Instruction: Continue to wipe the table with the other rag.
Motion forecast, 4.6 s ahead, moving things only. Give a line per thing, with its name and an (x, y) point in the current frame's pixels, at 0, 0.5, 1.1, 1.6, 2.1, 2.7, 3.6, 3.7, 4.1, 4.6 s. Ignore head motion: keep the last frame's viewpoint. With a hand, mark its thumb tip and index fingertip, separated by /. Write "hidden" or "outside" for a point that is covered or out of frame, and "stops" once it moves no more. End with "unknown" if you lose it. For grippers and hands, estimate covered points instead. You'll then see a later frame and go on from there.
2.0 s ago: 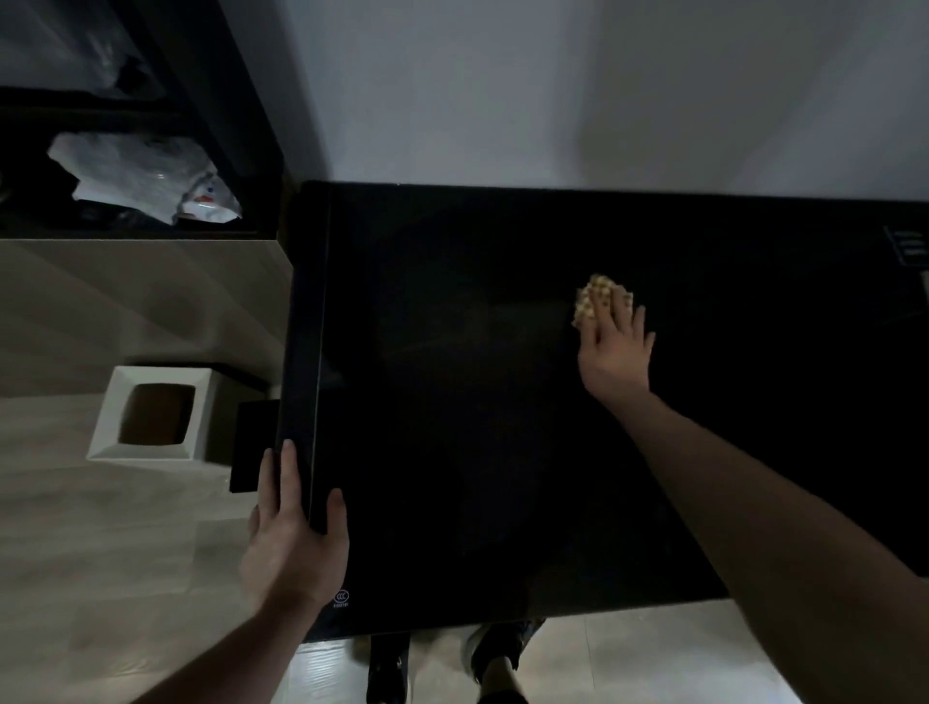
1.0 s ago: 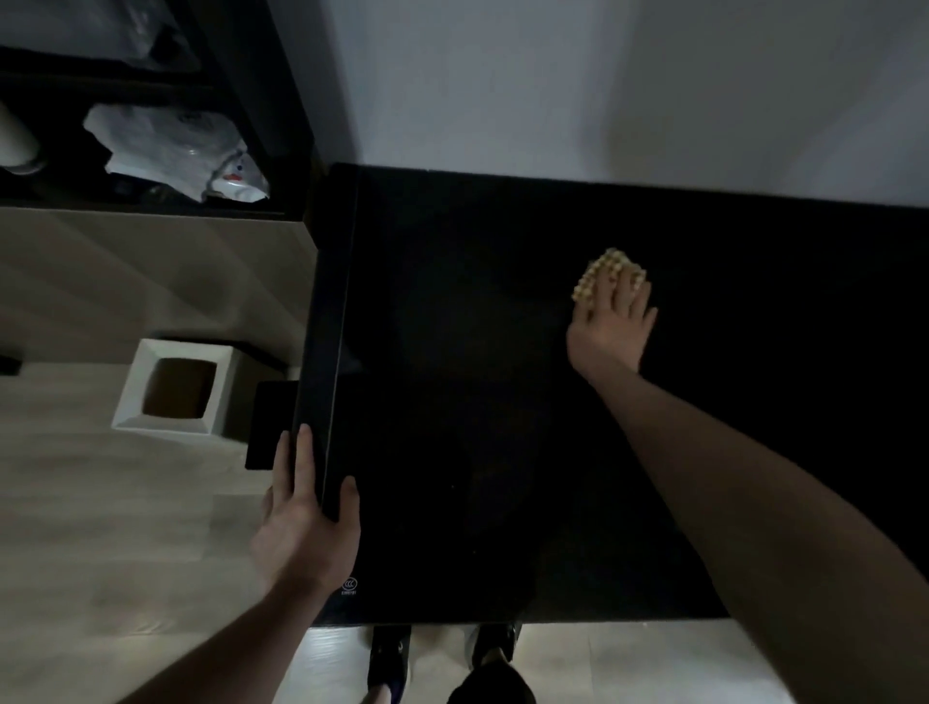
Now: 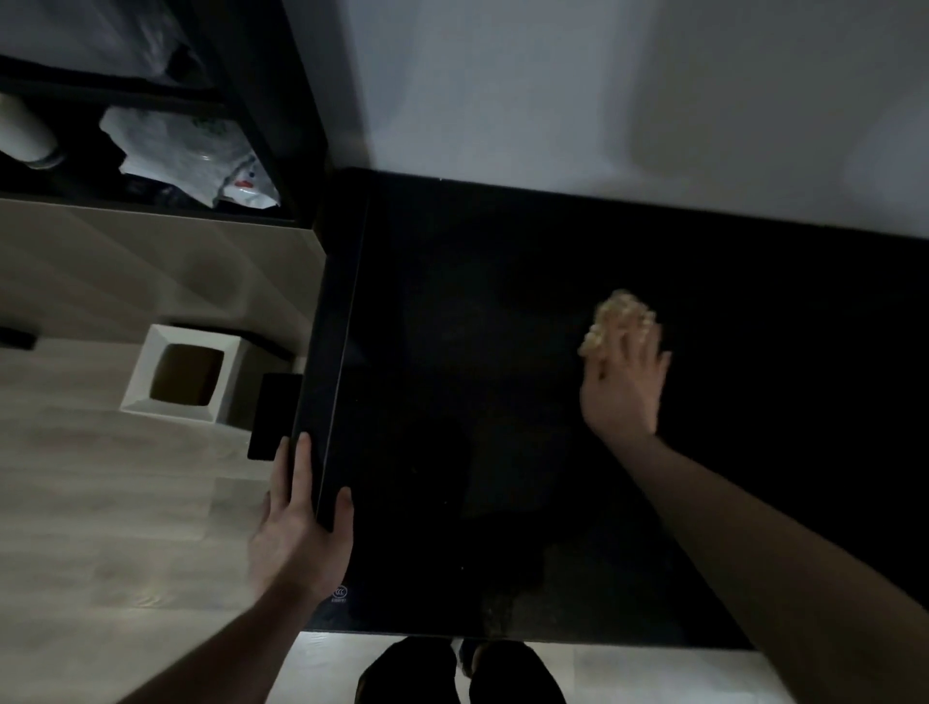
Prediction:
yellow checkered rag: (618, 325) (461, 497) (549, 485) (751, 368) (609, 547) (906, 410) (924, 528) outside outside outside
left hand: (346, 490)/(299, 434) (346, 491)/(304, 435) (358, 495)/(317, 439) (357, 496)/(315, 450) (353, 494)/(311, 451) (660, 583)/(627, 527) (671, 577)/(631, 524) (675, 578)/(635, 525) (679, 578)/(641, 525) (685, 581)/(642, 526)
right hand: (607, 352)/(629, 314) (473, 529)/(449, 490) (563, 501)/(544, 451) (747, 399)/(731, 361) (635, 569)/(611, 521) (896, 445)/(882, 406) (923, 567)/(913, 526) outside outside outside

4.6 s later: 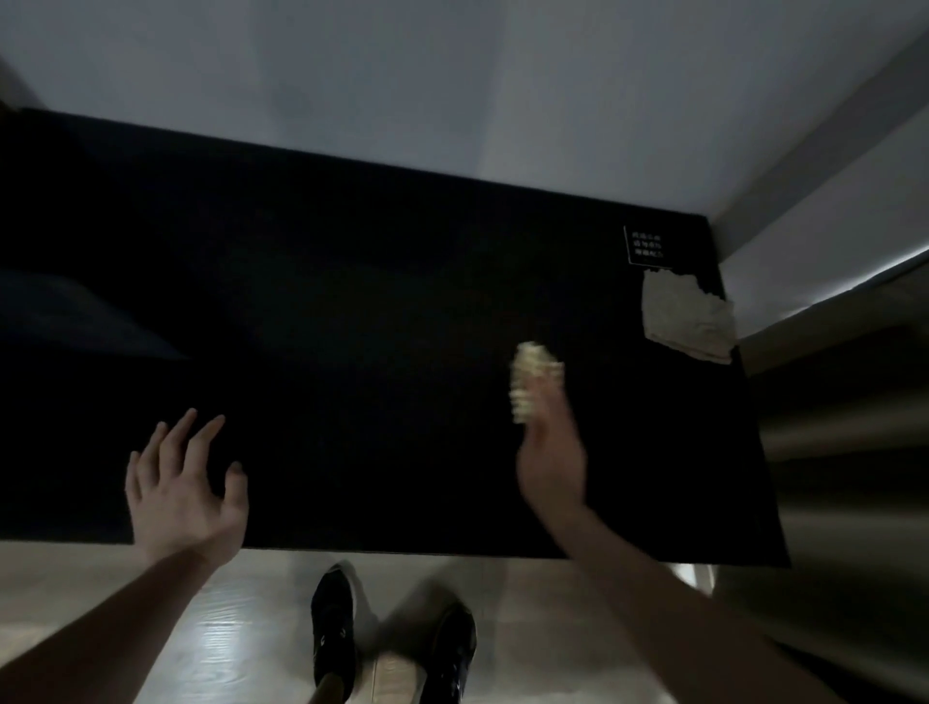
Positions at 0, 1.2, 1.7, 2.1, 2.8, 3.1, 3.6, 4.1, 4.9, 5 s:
yellow checkered rag: (534, 380) (560, 291) (320, 316) (489, 243) (282, 250) (509, 212) (425, 213) (350, 388) (629, 364) (671, 391)
right hand: (527, 416)/(519, 369) (549, 317)/(552, 295) (326, 351)/(324, 310) (491, 279)/(481, 246) (311, 287)/(288, 246) (508, 257)/(499, 215) (419, 244)/(428, 212) (377, 411)/(347, 382) (611, 394)/(623, 364) (647, 418)/(663, 391)

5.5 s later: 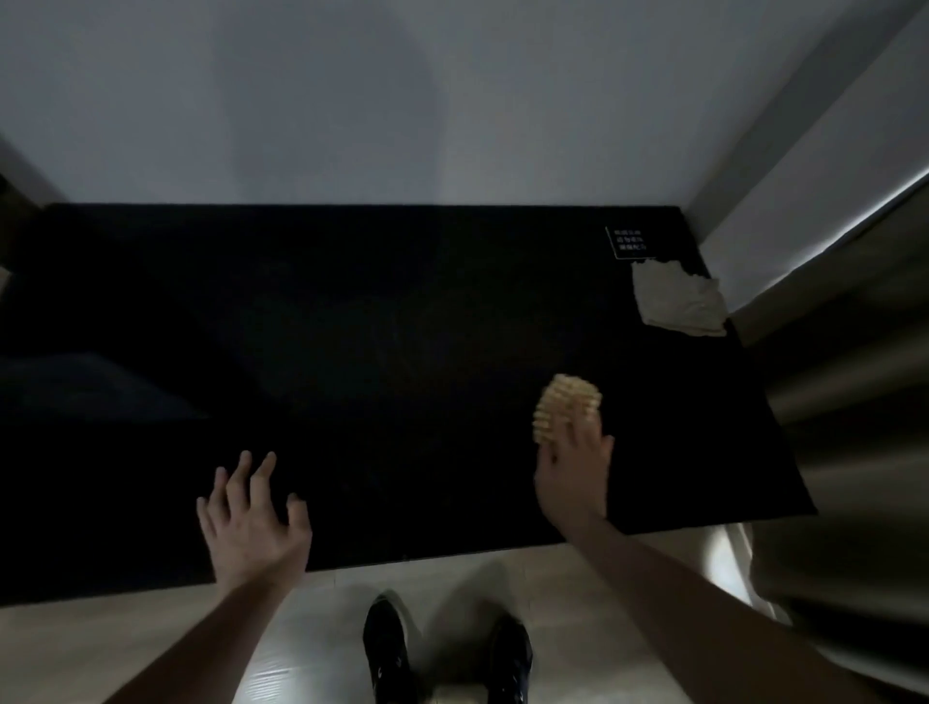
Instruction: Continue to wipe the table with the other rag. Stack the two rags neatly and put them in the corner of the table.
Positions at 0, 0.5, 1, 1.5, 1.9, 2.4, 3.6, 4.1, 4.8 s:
yellow checkered rag: (566, 409) (427, 379) (285, 350) (558, 370) (661, 432) (631, 441) (704, 273) (678, 214) (657, 219)
left hand: (294, 498)/(267, 460) (289, 500)/(266, 459) (289, 502)/(265, 460) (282, 501)/(263, 459) (298, 482)/(275, 453) (586, 387)/(587, 364) (702, 251)/(697, 254) (685, 204)/(666, 195) (665, 288)/(653, 251)
right hand: (552, 448)/(559, 415) (422, 425)/(414, 390) (298, 382)/(281, 347) (549, 403)/(550, 370) (637, 460)/(651, 437) (653, 426)/(653, 401) (745, 279)/(746, 259) (713, 207)/(715, 197) (695, 300)/(692, 259)

